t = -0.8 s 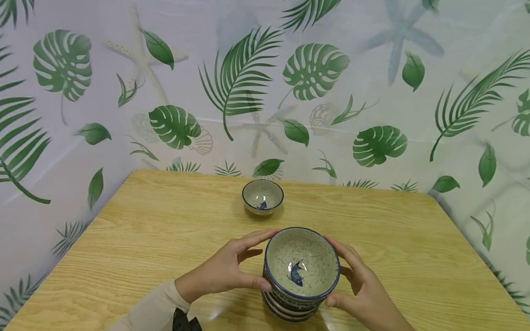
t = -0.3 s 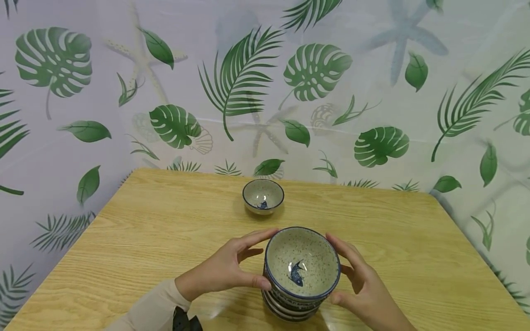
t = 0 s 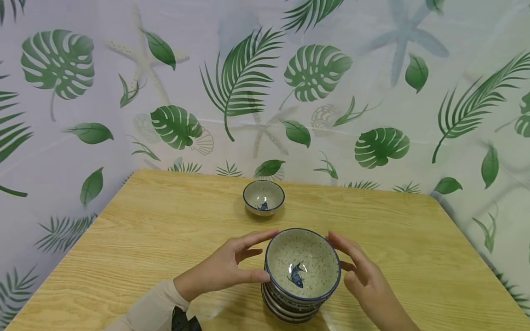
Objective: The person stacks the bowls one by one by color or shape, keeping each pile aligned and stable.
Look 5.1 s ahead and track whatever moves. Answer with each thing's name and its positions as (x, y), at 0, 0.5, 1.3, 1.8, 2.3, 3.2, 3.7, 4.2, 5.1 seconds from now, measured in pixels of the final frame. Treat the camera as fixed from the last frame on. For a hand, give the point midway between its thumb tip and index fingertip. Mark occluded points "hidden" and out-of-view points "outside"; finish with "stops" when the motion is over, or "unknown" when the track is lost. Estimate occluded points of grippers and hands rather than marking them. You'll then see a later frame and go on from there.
blue-rimmed ceramic bowl with fish design: (263, 198) (263, 198) (263, 198) (263, 198) (263, 200) (266, 200) (281, 205) (294, 206) (310, 197)
left hand: (282, 241) (270, 222) (251, 180) (254, 186) (260, 190) (263, 195) (275, 196) (286, 195) (294, 188)
right hand: (336, 238) (336, 231) (334, 213) (331, 213) (330, 216) (327, 213) (317, 212) (317, 211) (334, 201)

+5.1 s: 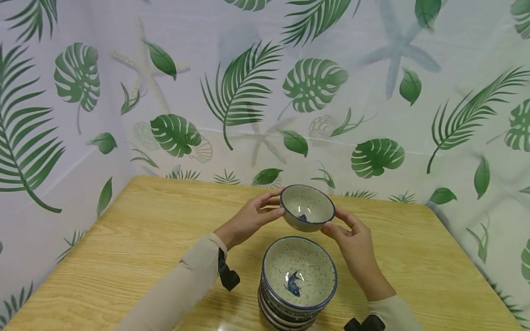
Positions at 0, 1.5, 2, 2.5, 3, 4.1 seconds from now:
blue-rimmed ceramic bowl with fish design: (307, 208) (313, 223) (311, 243) (304, 259) (301, 265) (301, 268)
left hand: (291, 196) (293, 207) (293, 223) (288, 242) (286, 248) (285, 250)
right hand: (330, 210) (339, 218) (335, 235) (328, 250) (326, 255) (327, 257)

